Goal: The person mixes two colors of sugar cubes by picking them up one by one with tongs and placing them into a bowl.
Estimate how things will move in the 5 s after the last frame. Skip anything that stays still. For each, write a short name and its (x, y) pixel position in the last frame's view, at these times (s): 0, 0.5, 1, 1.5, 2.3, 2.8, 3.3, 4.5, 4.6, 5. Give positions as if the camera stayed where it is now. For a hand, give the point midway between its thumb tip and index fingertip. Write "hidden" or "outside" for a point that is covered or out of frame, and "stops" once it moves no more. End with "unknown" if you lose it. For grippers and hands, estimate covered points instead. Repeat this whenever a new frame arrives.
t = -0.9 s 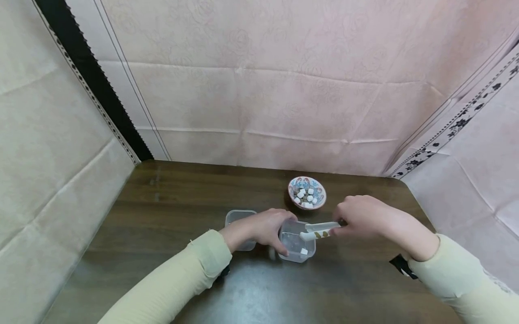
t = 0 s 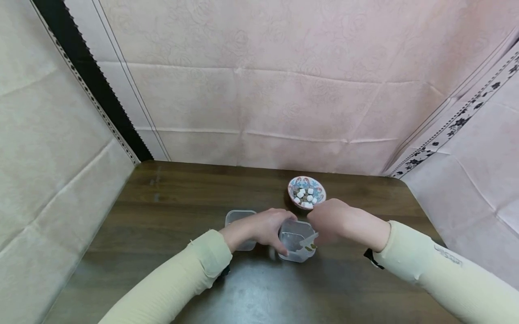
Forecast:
small white tongs: (309, 241) (308, 241) (316, 229) (324, 213) (323, 190) (320, 189) (323, 188) (318, 232) (316, 234) (311, 240)
white sugar cube: hidden hidden (301, 231) (305, 214) (306, 190) hidden hidden hidden hidden hidden
right hand: (317, 239) (318, 238) (329, 229) (338, 218) (335, 194) (330, 194) (335, 195) (331, 234) (329, 235) (323, 237)

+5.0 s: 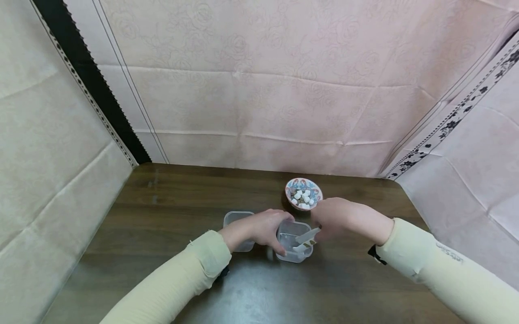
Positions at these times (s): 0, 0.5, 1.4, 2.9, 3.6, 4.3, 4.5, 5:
small white tongs: (307, 239) (304, 243) (308, 240) (319, 195) (315, 193) (331, 194) (338, 201) (344, 220)
left hand: (289, 237) (289, 237) (289, 237) (289, 237) (289, 237) (279, 221) (264, 212) (215, 207)
right hand: (320, 237) (311, 240) (319, 239) (332, 200) (327, 198) (341, 203) (350, 211) (354, 229)

